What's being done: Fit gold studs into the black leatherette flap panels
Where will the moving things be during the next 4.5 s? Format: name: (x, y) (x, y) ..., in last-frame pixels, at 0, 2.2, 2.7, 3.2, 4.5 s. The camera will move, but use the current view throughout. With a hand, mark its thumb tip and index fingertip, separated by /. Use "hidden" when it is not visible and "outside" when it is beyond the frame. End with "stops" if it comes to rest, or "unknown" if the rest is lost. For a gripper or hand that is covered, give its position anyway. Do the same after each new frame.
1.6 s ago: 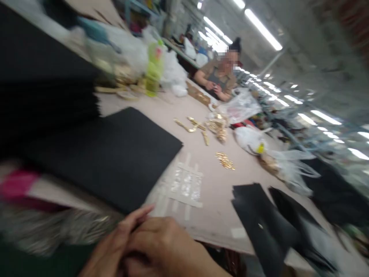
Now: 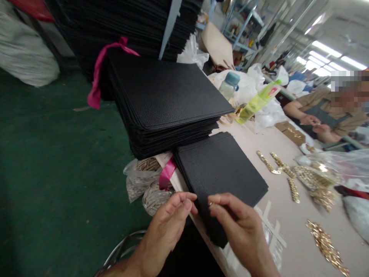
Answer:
black leatherette flap panel: (222, 175) (306, 263) outside (303, 257) outside
small gold stud post: (210, 204) hidden hidden outside outside
right hand: (212, 203)/(207, 201) outside unknown

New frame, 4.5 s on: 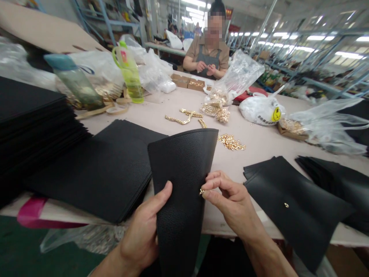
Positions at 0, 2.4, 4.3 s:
black leatherette flap panel: (182, 192) (200, 184) (220, 189)
left hand: (177, 188)/(187, 190) (195, 218)/(206, 192) (204, 212)/(223, 203)
right hand: (203, 193)/(203, 193) (231, 147)/(234, 150) (254, 179)/(249, 166)

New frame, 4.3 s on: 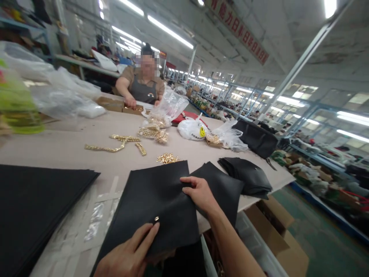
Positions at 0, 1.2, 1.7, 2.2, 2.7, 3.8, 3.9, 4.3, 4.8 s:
black leatherette flap panel: (155, 212) (214, 189) (214, 188) (212, 191) (216, 192) (233, 172) (236, 171) (253, 185) (248, 169)
small stack of studded black panels: (219, 192) (219, 192) (212, 192) (211, 194) (215, 195) (231, 172) (234, 170) (253, 187) (248, 171)
oval gold stud cap: (156, 219) (213, 188) (212, 187) (210, 189) (216, 191) (232, 174) (234, 174) (258, 194) (256, 172)
left hand: (137, 247)/(157, 225) (196, 187)/(186, 185) (199, 187)/(189, 189) (196, 173)/(191, 172) (203, 170)/(197, 167) (215, 169)/(211, 169) (215, 168)/(211, 171) (242, 185)/(241, 187) (244, 165)/(241, 165)
right hand: (184, 189)/(181, 179) (227, 210)/(225, 203) (234, 200)/(238, 195) (237, 198)/(240, 197) (236, 204)/(236, 200) (243, 182)/(243, 176) (243, 181)/(243, 175) (264, 184)/(261, 179) (257, 162)/(258, 161)

